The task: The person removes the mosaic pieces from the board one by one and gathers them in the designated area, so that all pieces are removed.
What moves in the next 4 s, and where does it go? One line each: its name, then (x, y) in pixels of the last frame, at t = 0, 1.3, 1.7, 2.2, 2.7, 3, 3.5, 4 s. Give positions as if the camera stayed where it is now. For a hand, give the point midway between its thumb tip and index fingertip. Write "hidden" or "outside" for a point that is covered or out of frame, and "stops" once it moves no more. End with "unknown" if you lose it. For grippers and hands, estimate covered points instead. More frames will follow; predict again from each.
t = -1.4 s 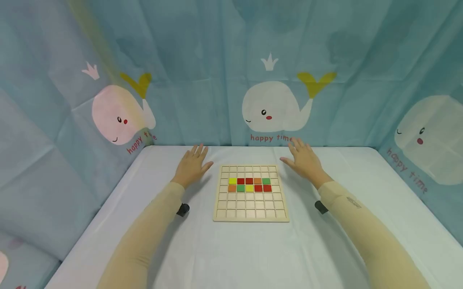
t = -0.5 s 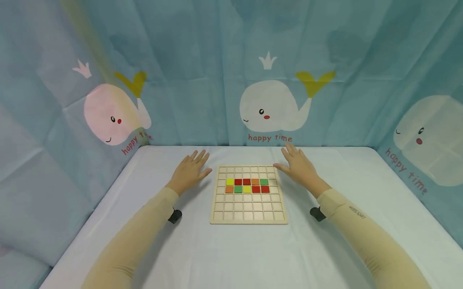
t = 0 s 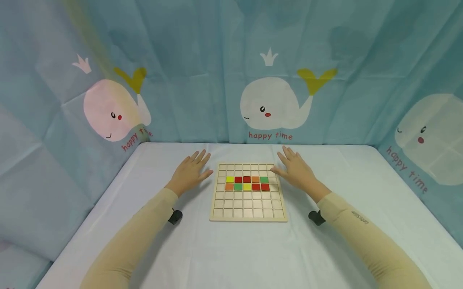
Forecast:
left hand: (206, 164) (204, 170) (203, 170) (209, 175) (210, 178) stops
right hand: (272, 161) (269, 164) (267, 166) (267, 170) (268, 173) (265, 176) stops

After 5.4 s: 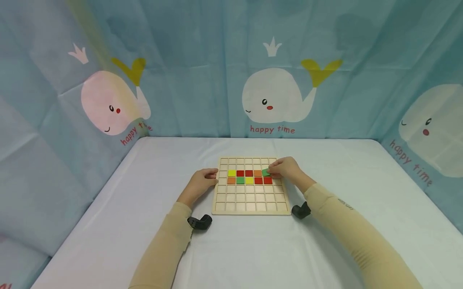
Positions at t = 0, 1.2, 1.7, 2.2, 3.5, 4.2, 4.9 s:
green square tile: (266, 173) (286, 167) (293, 166) stops
right hand: (264, 170) (286, 163) (292, 164) (291, 165) (290, 167) (291, 159) (270, 161)

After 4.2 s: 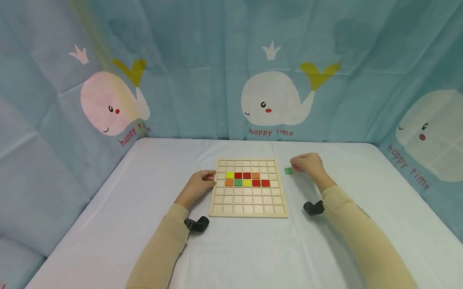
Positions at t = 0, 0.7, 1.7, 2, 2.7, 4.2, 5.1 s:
orange square tile: (255, 176) (255, 176) (255, 176) (255, 176) (255, 176) (256, 174) (277, 169)
right hand: (289, 161) (269, 163) (255, 169) (254, 172) (253, 174) (254, 173) (276, 167)

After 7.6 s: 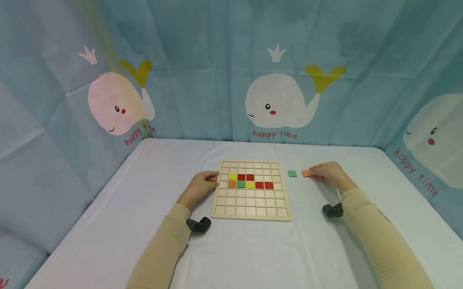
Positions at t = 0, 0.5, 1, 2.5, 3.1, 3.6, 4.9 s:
right hand: (307, 171) (307, 172) (307, 168) (256, 174) (250, 174) stops

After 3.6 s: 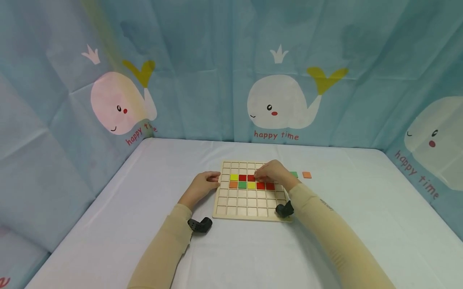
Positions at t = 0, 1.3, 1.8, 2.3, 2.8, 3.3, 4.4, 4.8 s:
red square tile: (251, 178) (251, 177) (257, 175) (268, 175) (279, 176) (287, 173) (305, 172) (310, 172)
right hand: (250, 176) (249, 175) (255, 173) (266, 173) (277, 173) (284, 170) (304, 168) (309, 168)

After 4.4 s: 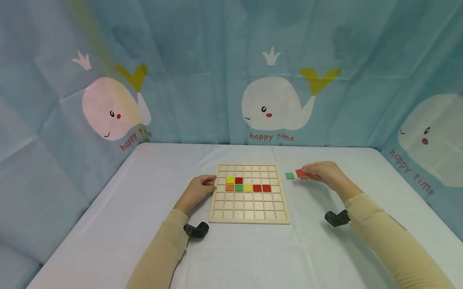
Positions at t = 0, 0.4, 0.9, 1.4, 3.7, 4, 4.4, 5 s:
red square tile: (301, 173) (306, 172) (312, 172) (317, 173) (316, 177) stops
right hand: (300, 169) (305, 169) (312, 168) (319, 170) unknown

